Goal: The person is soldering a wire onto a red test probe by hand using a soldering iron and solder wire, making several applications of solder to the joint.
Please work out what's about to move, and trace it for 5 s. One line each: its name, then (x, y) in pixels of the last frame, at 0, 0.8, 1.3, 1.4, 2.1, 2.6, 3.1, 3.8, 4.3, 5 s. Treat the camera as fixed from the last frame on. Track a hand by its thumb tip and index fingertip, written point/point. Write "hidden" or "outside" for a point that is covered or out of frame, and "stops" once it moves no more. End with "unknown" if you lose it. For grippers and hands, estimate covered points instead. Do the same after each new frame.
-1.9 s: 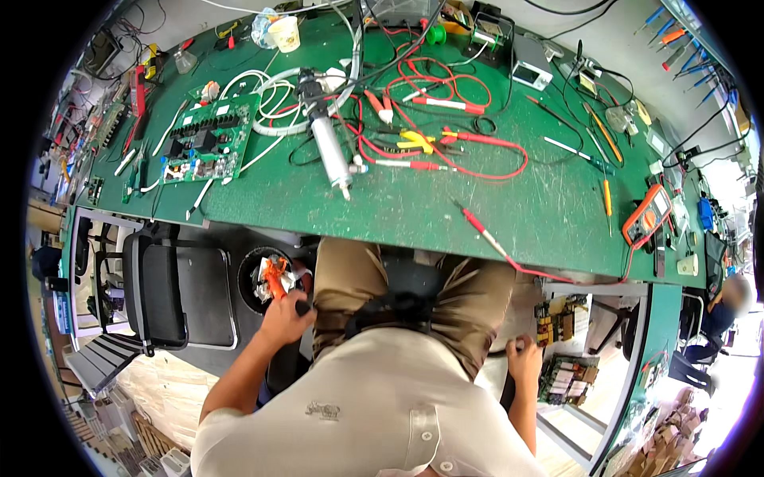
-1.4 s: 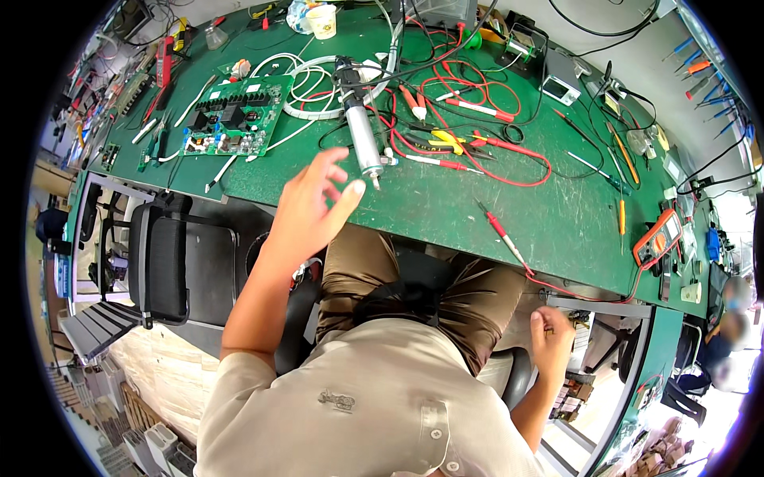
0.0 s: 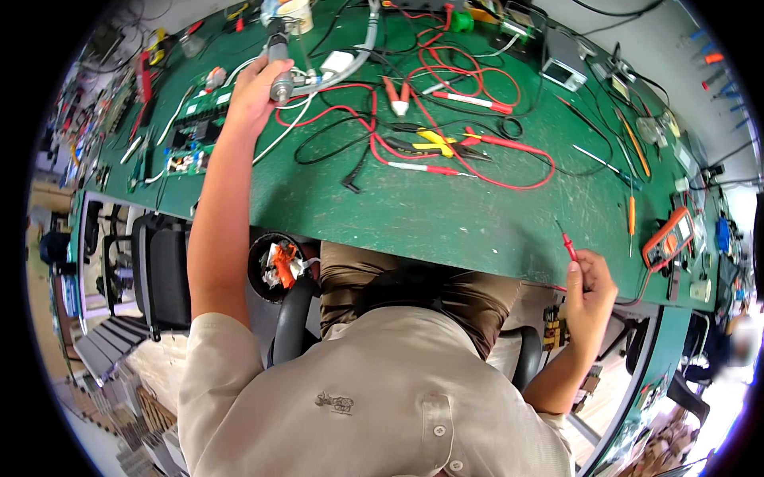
silver electric screwdriver: (278, 60) (302, 74) stops
red multimeter probe: (572, 250) (589, 156) (582, 158) stops
red and grey test probe with metal tip: (425, 168) (425, 168) (425, 168) (439, 171) (458, 150) (460, 151) (462, 152) (458, 170) (459, 175) (463, 169)
left hand: (287, 61)/(289, 60) (341, 102)/(339, 92) (427, 168)/(424, 159) (427, 172)/(425, 163) (448, 154)/(448, 147) (451, 156)/(451, 147) (454, 161)/(452, 148) (452, 181)/(446, 170) stops
right hand: (576, 263)/(576, 257) (599, 163)/(599, 152) (495, 173)/(500, 156) (490, 163)/(493, 147) (501, 151)/(501, 149) (501, 149)/(499, 153) (502, 151)/(500, 143) (483, 170)/(486, 161) (484, 171)/(486, 161) (488, 166)/(488, 159)

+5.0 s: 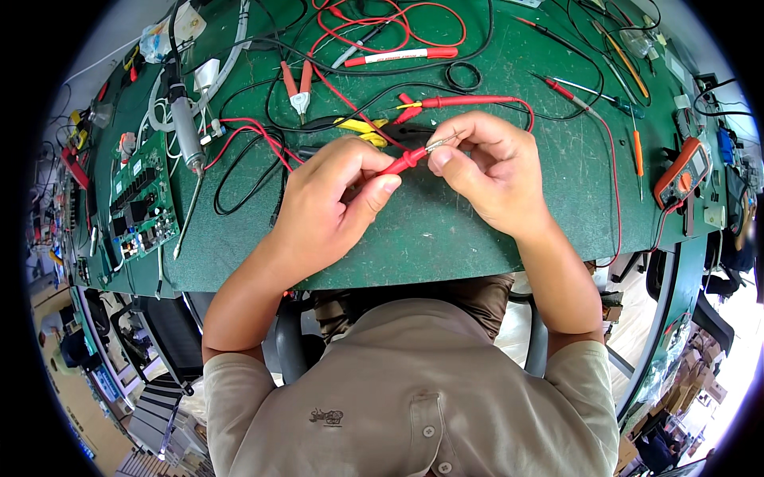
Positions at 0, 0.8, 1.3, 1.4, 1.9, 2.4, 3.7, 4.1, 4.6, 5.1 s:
red and grey test probe with metal tip: (401, 163) (392, 164) (394, 164) (395, 164) (407, 162) (409, 164) (381, 158) (363, 157) (400, 161) (404, 149)
left hand: (392, 181)/(384, 173) (384, 175)/(368, 163) (388, 177)/(375, 162) (389, 178)/(376, 162) (388, 179)/(407, 144) (390, 181)/(409, 145) (381, 173)/(393, 142) (368, 167)/(380, 137) (401, 176)/(411, 146) (395, 168)/(401, 145)
right hand: (432, 155)/(430, 143) (435, 156)/(422, 140) (437, 151)/(424, 140) (442, 146)/(425, 140) (448, 144)/(425, 145) (449, 145)/(426, 147) (414, 152)/(408, 139) (404, 151)/(404, 142) (435, 156)/(431, 134) unknown

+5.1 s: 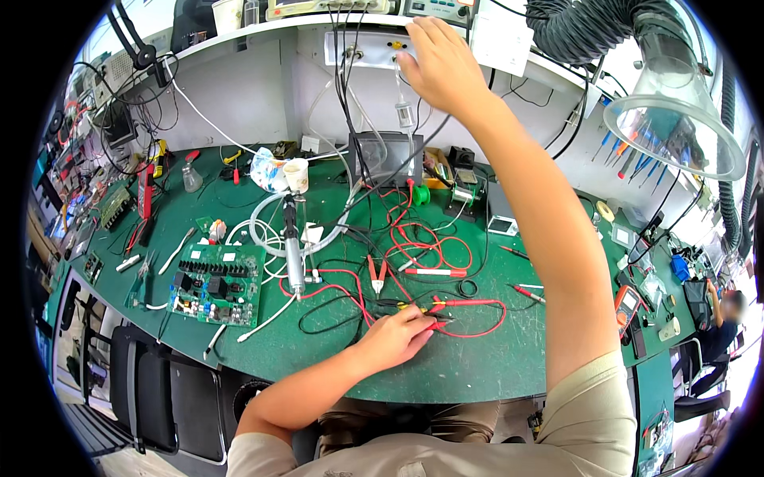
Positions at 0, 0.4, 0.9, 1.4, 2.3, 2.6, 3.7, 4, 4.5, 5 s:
red and grey test probe with metal tip: (434, 326) (438, 327) (440, 325) (425, 301) (376, 260) (361, 250) (268, 215) (322, 240) (371, 264) (392, 301)
left hand: (428, 336)/(434, 323) (429, 336)/(432, 324) (431, 335)/(435, 322) (420, 308)/(417, 300) (377, 272)/(378, 277) (363, 262)/(369, 268) (273, 230)/(293, 227) (320, 249)/(334, 252) (364, 278)/(364, 277) (383, 310)/(380, 302)
right hand: (405, 49)/(411, 26) (389, 21)/(418, 14) (386, 10)/(424, 12) (522, 255)/(521, 245) (506, 327)/(505, 317) (463, 307)/(458, 296) (556, 273)/(557, 271) (553, 292)/(555, 289) (634, 465)/(636, 443) unknown

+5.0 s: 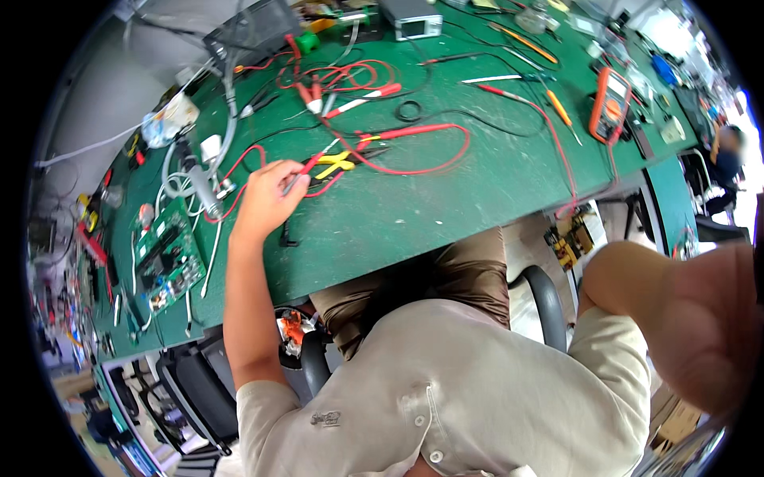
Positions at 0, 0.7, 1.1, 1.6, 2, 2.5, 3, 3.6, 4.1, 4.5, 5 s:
red and grey test probe with metal tip: (307, 168) (301, 172) (297, 171) (283, 174) (275, 180) (271, 187) (271, 189) (271, 190) (287, 165) (274, 146) (225, 133)
thin-framed eyeglasses: hidden (500, 338) (550, 217) (675, 186) (656, 150) (626, 96) (622, 95) (623, 95) hidden hidden hidden
left hand: (302, 183)/(296, 176) (296, 183)/(292, 177) (291, 181)/(287, 178) (278, 184)/(275, 183) (271, 189)/(269, 189) (268, 194)/(265, 197) (266, 197)/(264, 200) (268, 196)/(264, 200) (283, 176)/(279, 180) (271, 156)/(268, 149) (223, 146)/(220, 137)

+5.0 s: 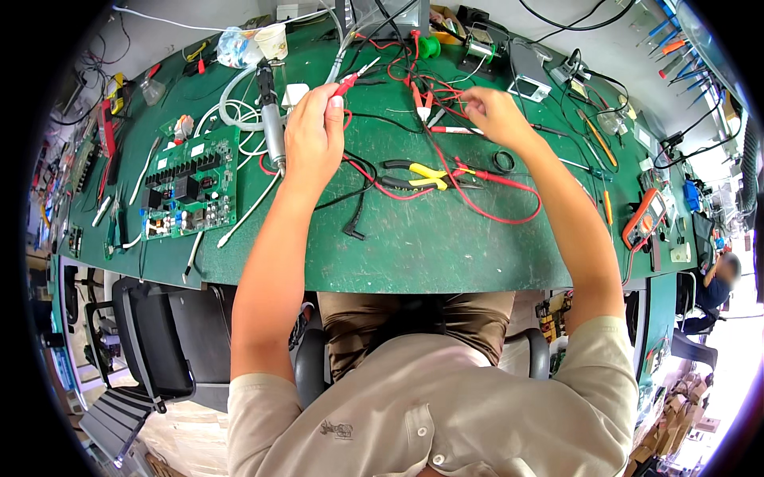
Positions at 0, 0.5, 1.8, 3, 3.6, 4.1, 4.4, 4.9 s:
red and grey test probe with metal tip: (345, 86) (328, 82) (373, 118) (408, 200) (404, 190) (384, 165) (412, 176) (412, 155)
silver solder wire: hidden hidden (473, 116) (474, 163) (425, 186) (428, 184) (448, 200) (456, 184)
left hand: (338, 98)/(336, 87) (324, 93)/(322, 83) (372, 127)/(368, 115) (429, 191)/(430, 181) (425, 188)/(423, 182) (417, 184)/(415, 178) (435, 203)/(426, 197) (440, 175)/(436, 173)
right hand: (469, 110)/(466, 98) (466, 76)/(471, 70) (487, 161)/(469, 139) (439, 196)/(436, 187) (446, 193)/(445, 178) (459, 200)/(459, 197) (464, 202)/(466, 202) (468, 198)/(467, 197)

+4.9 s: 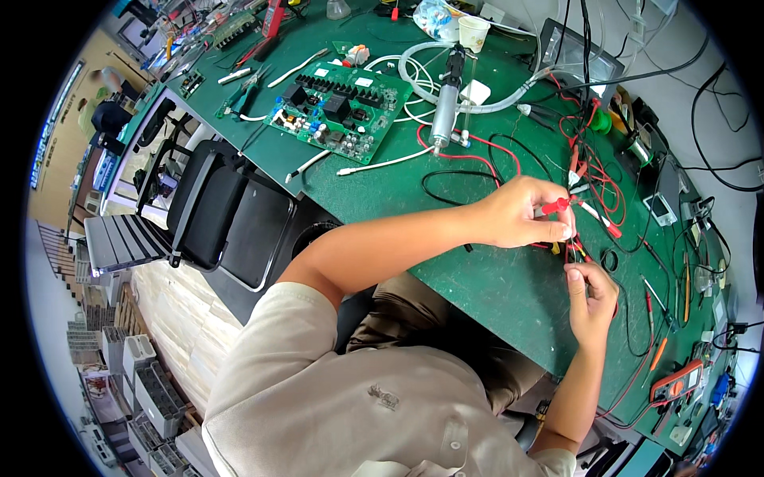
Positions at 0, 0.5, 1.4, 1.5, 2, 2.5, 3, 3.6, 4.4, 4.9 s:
red and grey test probe with metal tip: (553, 207) (518, 148) (550, 205) (560, 189) (541, 147) (529, 132) (528, 147) (535, 157) (601, 241) (518, 162)
silver solder wire: (567, 253) (571, 221) (575, 247) (638, 270) (653, 316) (638, 258) (638, 258) (638, 258) (638, 258) hidden
black soldering iron: hidden hidden hidden hidden hidden hidden (674, 159) (671, 140) (644, 242) (549, 221)
left hand: (565, 238)/(562, 235) (547, 181)/(542, 180) (559, 234)/(558, 232) (558, 203)/(562, 209) (536, 158)/(547, 159) (524, 146)/(537, 143) (524, 161)/(536, 156) (532, 168)/(542, 164) (611, 255)/(633, 218) (562, 175)/(577, 167)
right hand: (570, 271)/(569, 269) (603, 255)/(606, 252) (623, 258)/(590, 248) (637, 257)/(609, 262) (638, 325)/(635, 312) (643, 302)/(642, 297) (675, 165)/(676, 168) (682, 149)/(682, 152) (641, 307)/(657, 295) (571, 309)/(586, 305)

